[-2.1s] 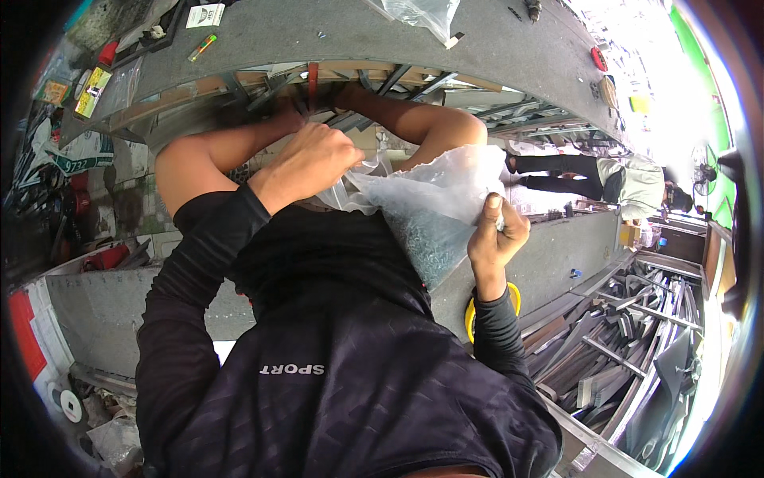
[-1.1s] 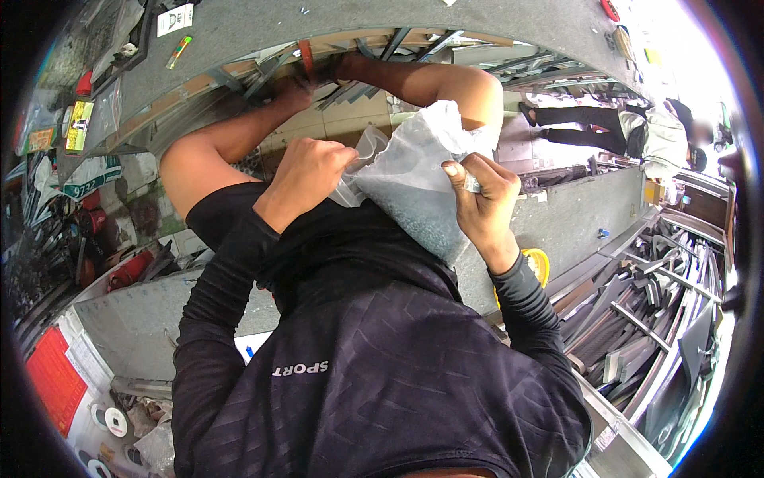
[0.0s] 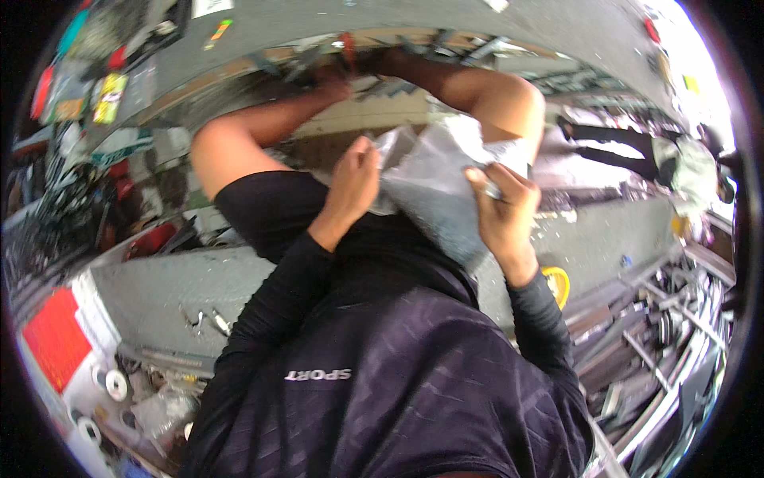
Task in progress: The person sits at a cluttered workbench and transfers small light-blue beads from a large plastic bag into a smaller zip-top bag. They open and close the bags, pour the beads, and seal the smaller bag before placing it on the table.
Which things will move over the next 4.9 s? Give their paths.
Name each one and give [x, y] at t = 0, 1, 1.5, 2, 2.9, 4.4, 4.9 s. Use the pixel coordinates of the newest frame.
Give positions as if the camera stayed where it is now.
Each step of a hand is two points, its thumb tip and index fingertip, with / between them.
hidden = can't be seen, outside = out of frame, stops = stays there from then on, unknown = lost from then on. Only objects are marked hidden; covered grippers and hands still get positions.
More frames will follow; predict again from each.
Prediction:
clear wide-mouthed plastic bag: [387, 161] [378, 178] [374, 186] [378, 191] [374, 187] [372, 192] [372, 195]
left hand: [371, 148]/[370, 157] [376, 158]/[373, 156] [379, 157]/[375, 155] [383, 159]/[378, 155] [375, 158]/[373, 161] stops
right hand: [465, 170]/[491, 192] [437, 171]/[466, 179] [432, 170]/[466, 179] [425, 174]/[460, 176] [422, 177]/[450, 175] stops

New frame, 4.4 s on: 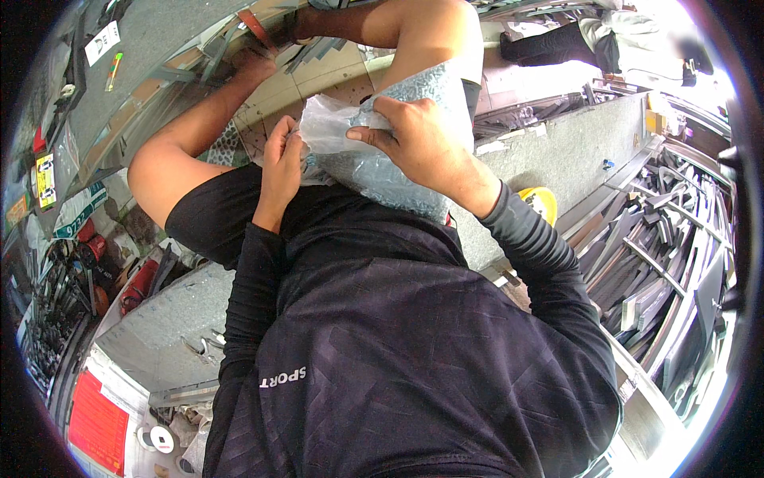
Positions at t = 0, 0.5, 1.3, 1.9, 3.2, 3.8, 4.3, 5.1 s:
torn translucent plastic bag: [376, 155] [378, 157] [379, 158] [371, 145] [362, 146] [369, 152] [396, 147] [400, 159]
clear wide-mouthed plastic bag: [313, 165] [315, 168] [315, 165] [302, 160] [317, 155] [322, 157] [317, 150] [318, 132]
left hand: [298, 129]/[301, 137] [301, 129]/[302, 138] [299, 124]/[300, 140] [284, 120]/[290, 131] [303, 125]/[305, 119] [307, 127]/[306, 127] [307, 126]/[301, 127] [303, 120]/[296, 130]
right hand: [353, 135]/[384, 124] [353, 134]/[384, 127] [353, 141]/[379, 124] [387, 147]/[381, 134] [360, 136]/[368, 121] [361, 147]/[365, 127] [353, 88]/[352, 74] [342, 110]/[340, 99]

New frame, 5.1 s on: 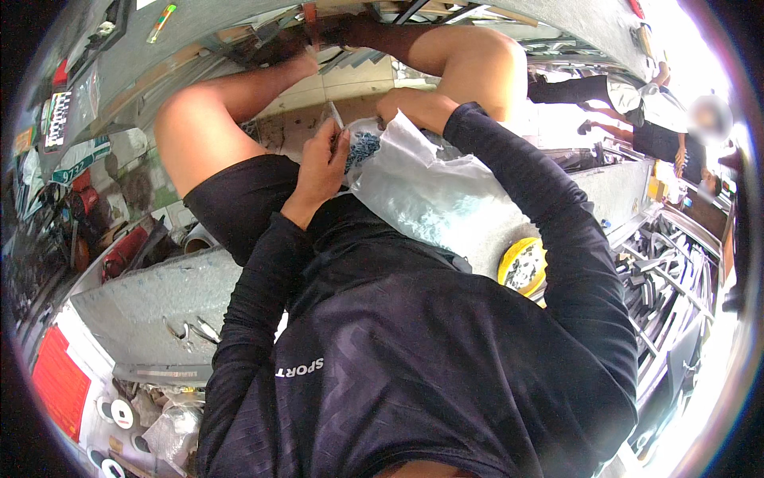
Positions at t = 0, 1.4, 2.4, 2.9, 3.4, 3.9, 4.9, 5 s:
torn translucent plastic bag: [430, 191] hidden outside stops
clear wide-mouthed plastic bag: [358, 147] [357, 153] [363, 152] [326, 129] outside hidden outside outside
left hand: [347, 131]/[336, 139] [341, 133]/[330, 146] [337, 131]/[330, 141] [263, 121]/[264, 137] unknown

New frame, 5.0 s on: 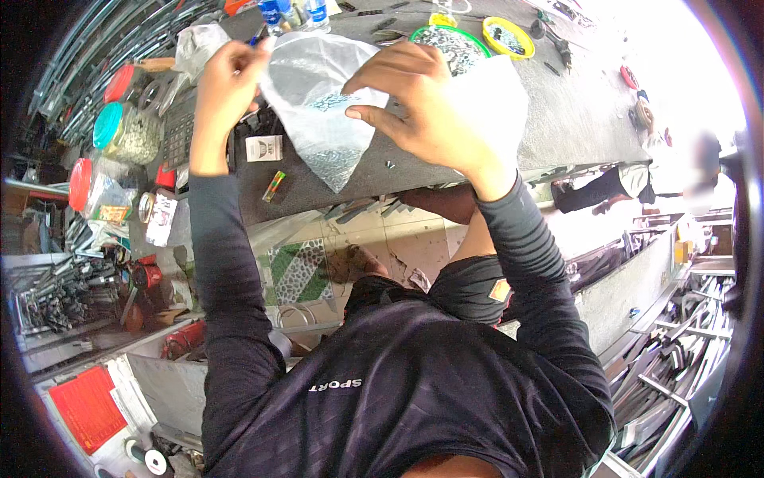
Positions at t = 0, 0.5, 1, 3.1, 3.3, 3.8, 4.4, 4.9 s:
torn translucent plastic bag: [498, 98] [480, 117] [489, 122] [473, 97] [482, 37] [484, 14] [486, 32] [464, 69]
clear wide-mouthed plastic bag: [320, 108] [313, 105] [348, 98] [304, 123] stops
left hand: [266, 52]/[259, 69] [366, 160]/[297, 144] [366, 164]/[304, 147] [491, 195]/[459, 123] [495, 156]/[462, 91] [455, 80]/[457, 46] [481, 101]/[473, 73] [489, 175]/[467, 103]
right hand: [359, 113]/[358, 96] [483, 180]/[529, 167] [486, 154]/[512, 150] [544, 93]/[535, 103] [573, 37]/[561, 36] outside [546, 95]/[522, 75] [585, 102]/[567, 86]

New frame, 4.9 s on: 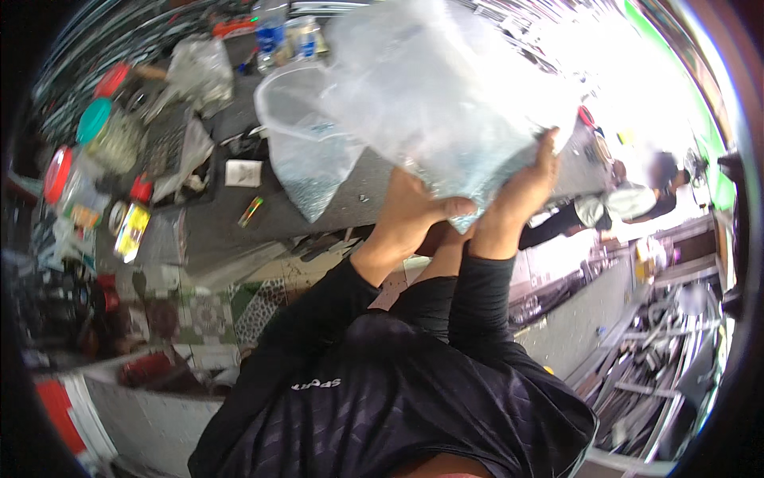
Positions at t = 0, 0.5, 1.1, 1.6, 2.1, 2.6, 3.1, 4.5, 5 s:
torn translucent plastic bag: [448, 108] [477, 111] [483, 94] [431, 72] [410, 70] [398, 70] [380, 68] [377, 46] [471, 161]
left hand: [474, 193]/[451, 136] [449, 170]/[428, 123] [473, 152]/[463, 118] [440, 96]/[455, 85] [436, 88]/[451, 76] [432, 79]/[446, 65] [424, 70]/[439, 59] [422, 51]/[451, 42] [433, 216]/[428, 183]
right hand: [549, 135]/[533, 123] [611, 164]/[617, 157] [628, 87]/[636, 91] outside/[608, 6] outside outside outside unknown

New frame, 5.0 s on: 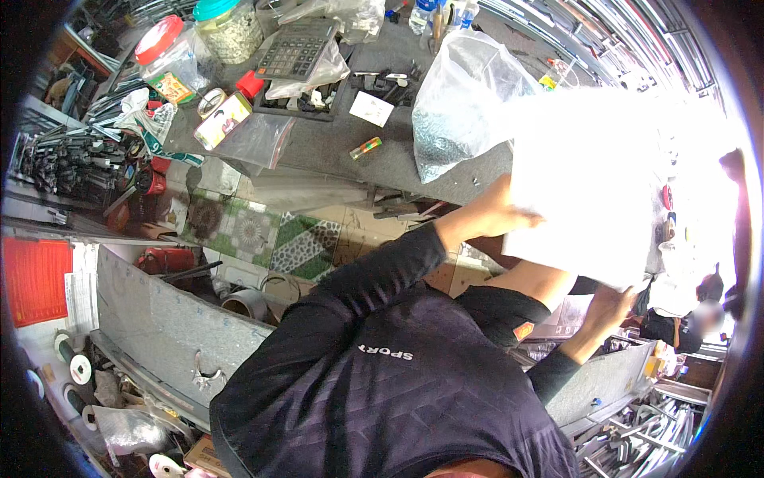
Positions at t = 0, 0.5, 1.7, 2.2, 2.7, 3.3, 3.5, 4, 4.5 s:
torn translucent plastic bag: [585, 191] [471, 257] [506, 219] [468, 246] [485, 242] [478, 266] [455, 256] [472, 250] [473, 297]
left hand: [545, 224]/[549, 193] [450, 251]/[453, 241] [430, 230]/[434, 222] [450, 253]/[447, 231] [453, 226]/[451, 211] [485, 273]/[489, 238] [462, 253]/[466, 232] [467, 238]/[471, 246] [412, 232]/[407, 228]
right hand: [635, 286]/[635, 264] [499, 286]/[509, 273] [545, 224]/[551, 219] [512, 244]/[512, 229] [497, 256]/[486, 228] [477, 259]/[481, 243] [476, 267]/[479, 235] [479, 265]/[487, 247] [472, 293]/[484, 289]

